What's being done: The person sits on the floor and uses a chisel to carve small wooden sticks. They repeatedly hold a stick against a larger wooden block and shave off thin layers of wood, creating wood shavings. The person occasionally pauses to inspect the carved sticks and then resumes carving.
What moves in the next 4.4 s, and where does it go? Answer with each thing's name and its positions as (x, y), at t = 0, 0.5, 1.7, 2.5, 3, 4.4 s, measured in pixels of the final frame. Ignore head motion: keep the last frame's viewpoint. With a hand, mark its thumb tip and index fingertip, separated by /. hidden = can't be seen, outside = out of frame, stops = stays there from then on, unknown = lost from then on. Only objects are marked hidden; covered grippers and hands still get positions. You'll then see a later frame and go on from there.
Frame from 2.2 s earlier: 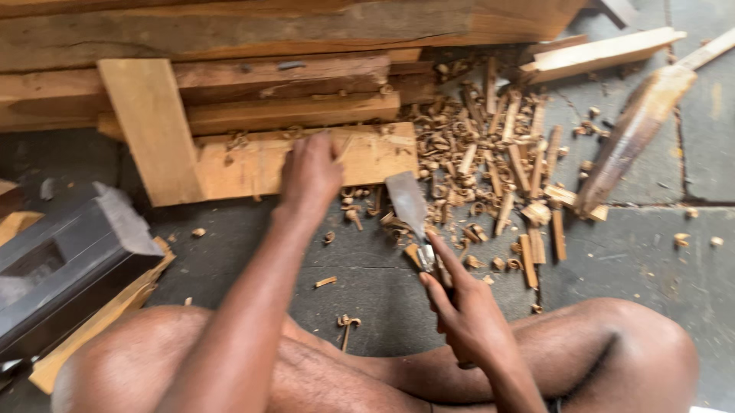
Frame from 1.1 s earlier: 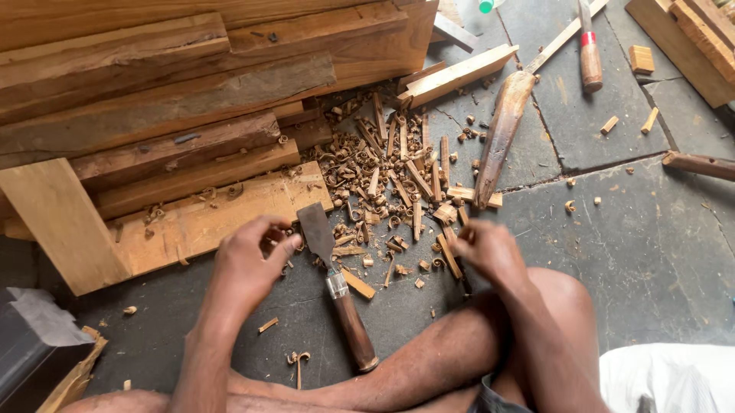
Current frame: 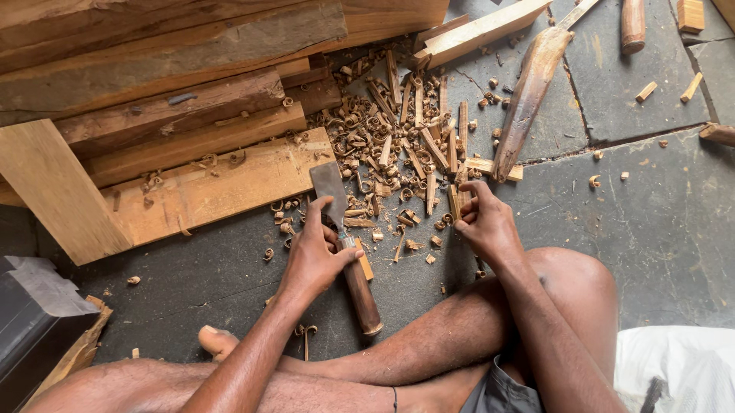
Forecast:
small wooden stick: (455, 203) (454, 198) (369, 228) (371, 221) (385, 216) (380, 225)
left hand: (359, 253)/(326, 197) (358, 242)/(339, 200) (362, 219)/(375, 205) (368, 225)/(364, 213) (366, 237)/(361, 230) (378, 244)/(377, 235)
right hand: (459, 222)/(461, 189) (459, 205)/(450, 188) (387, 243)/(377, 222) (385, 248)/(378, 225) (414, 220)/(417, 193) (397, 213)/(396, 188)

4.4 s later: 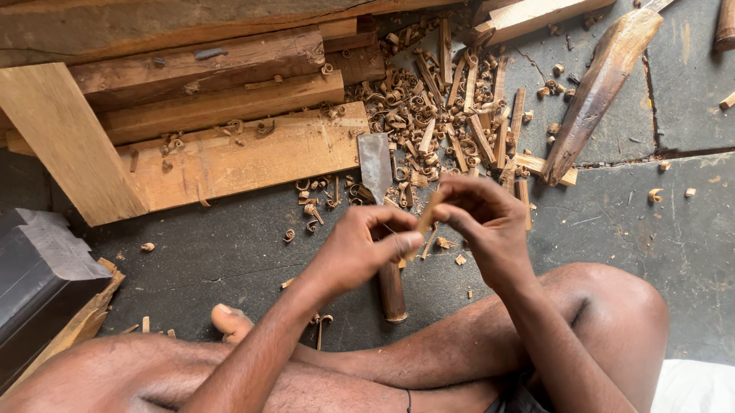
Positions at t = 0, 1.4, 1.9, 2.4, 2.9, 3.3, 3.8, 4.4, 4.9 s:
wide chisel with wooden handle: (382, 228) (397, 218) (358, 235) (333, 250) (333, 250) (335, 240) (316, 206) (319, 192) (372, 202)
small wooden stick: (425, 220) (279, 148) (279, 139) (271, 137) (267, 135) (256, 128) stops
left hand: (415, 239)/(414, 229) (305, 158)/(302, 147) (293, 142)/(287, 127) (296, 143)/(293, 127) (300, 144)/(294, 127) (324, 182)/(249, 130) (310, 149)/(226, 130) (57, 46)/outside (282, 112)/(275, 109)
right hand: (441, 209)/(443, 182) (399, 276)/(420, 227) (371, 292)/(382, 228) (340, 288)/(358, 233) (343, 284)/(361, 236) (346, 278)/(362, 231) (326, 242)/(347, 198) (330, 222)/(356, 176) (373, 236)/(409, 198)

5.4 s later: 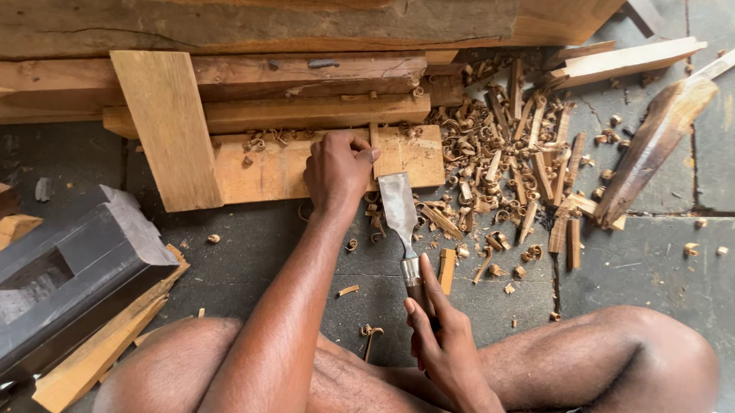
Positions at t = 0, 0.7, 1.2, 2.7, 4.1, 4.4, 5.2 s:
wide chisel with wooden handle: (411, 267) (402, 266) (395, 220) (403, 261) (441, 249) (434, 236) (430, 245)
left hand: (376, 150)/(369, 155) (395, 207)/(335, 135) (394, 164)/(327, 140) (399, 180)/(350, 139) (385, 154)/(368, 134) (379, 158)/(368, 146) (378, 155)/(370, 148)
right hand: (406, 305)/(425, 250) (399, 298)/(418, 250) (392, 249)/(409, 202) (402, 287)/(417, 241) (436, 271)/(451, 229) (431, 260)/(446, 217) (427, 268)/(442, 225)

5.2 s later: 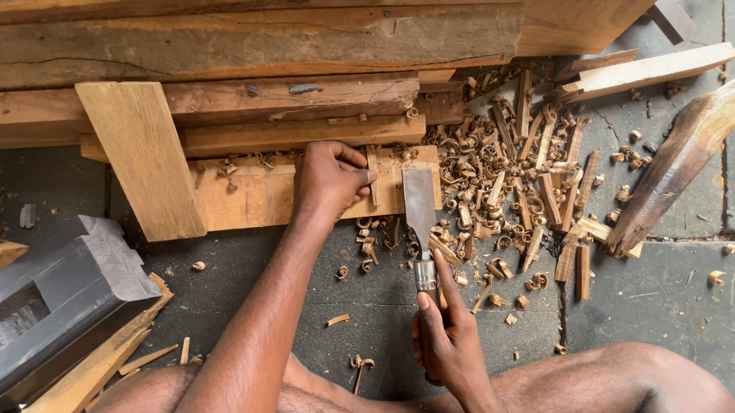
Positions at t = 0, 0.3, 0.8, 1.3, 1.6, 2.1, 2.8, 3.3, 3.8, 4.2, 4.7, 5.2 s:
wide chisel with wooden handle: (425, 272) (419, 285) (414, 299) (407, 295) (403, 264) (447, 262) (413, 297) (413, 297) (403, 287) (394, 255) (446, 261) (444, 278)
left hand: (370, 174)/(362, 167) (371, 173)/(362, 169) (375, 170)/(362, 165) (400, 232)/(332, 157) (394, 186)/(335, 151) (372, 150)/(347, 151) (379, 172)/(364, 156) (392, 180)/(367, 154) (396, 218)/(339, 152) (387, 179)/(337, 150) (371, 202)/(335, 173) (379, 181)/(363, 163)
right hand: (421, 299)/(439, 249) (417, 316)/(430, 261) (406, 327)/(423, 273) (404, 324)/(419, 270) (402, 290)/(416, 245) (435, 277)/(455, 230) (409, 326)/(422, 267) (409, 320)/(419, 269) (400, 309)/(411, 255) (391, 274)/(403, 225) (436, 276)/(458, 230) (439, 300)/(453, 253)

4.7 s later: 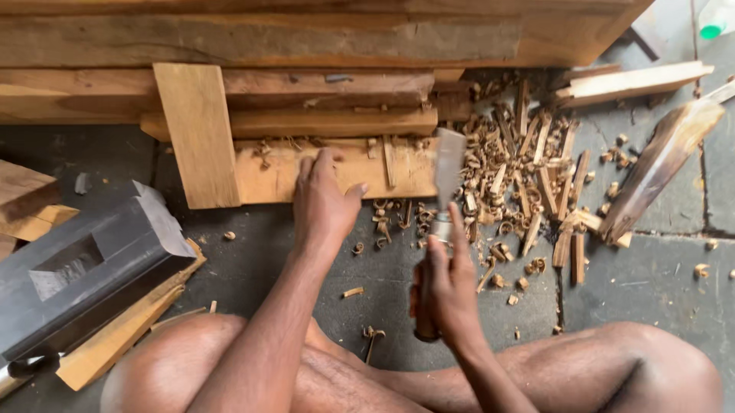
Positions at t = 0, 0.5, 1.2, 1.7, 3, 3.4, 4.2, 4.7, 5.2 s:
wide chisel with wooden handle: (441, 229) (439, 249) (437, 248) (440, 215) (464, 215) (414, 260) (393, 260) (394, 219) (462, 222)
small wooden stick: (389, 163) (373, 152) (356, 145) (365, 151) (372, 151) (372, 152) (379, 147) stops
left hand: (374, 182)/(343, 155) (382, 164)/(367, 148) (355, 165)/(349, 153) (370, 161)/(356, 154) (375, 156)/(363, 157) (374, 157)/(363, 157) (390, 208)/(341, 128) (388, 159)/(348, 135) (365, 144)/(345, 131)
right hand: (432, 242)/(452, 204) (434, 267)/(447, 228) (430, 266)/(442, 224) (437, 236)/(454, 199) (455, 235)/(477, 198) (407, 283)/(421, 236) (389, 278)/(404, 238) (391, 237)/(404, 200) (452, 232)/(480, 198)

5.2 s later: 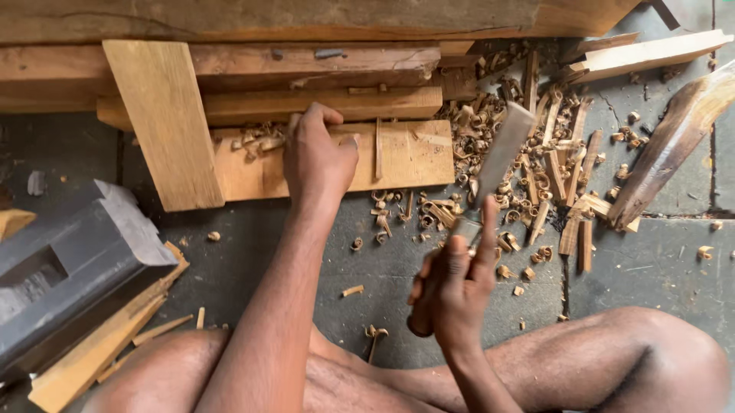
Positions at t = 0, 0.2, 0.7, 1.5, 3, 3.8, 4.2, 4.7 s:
wide chisel with wooden handle: (467, 227) (453, 254) (402, 269) (391, 218) (414, 264) (407, 262) (388, 212) (438, 248)
small wooden stick: (378, 149) (364, 139) (368, 144) (370, 121) (366, 145) (369, 139) (373, 142) (377, 147)
left hand: (356, 137)/(334, 123) (372, 147)/(354, 139) (372, 141)/(360, 142) (386, 154)/(344, 135) (361, 144)/(360, 146) (375, 144)/(355, 129) (388, 171)/(328, 127) (381, 138)/(342, 132)
right hand: (456, 239)/(487, 199) (445, 266)/(463, 225) (397, 289)/(408, 241) (382, 227)/(393, 178) (405, 286)/(421, 234) (403, 280)/(414, 233) (383, 230)/(396, 184) (432, 269)/(443, 216)

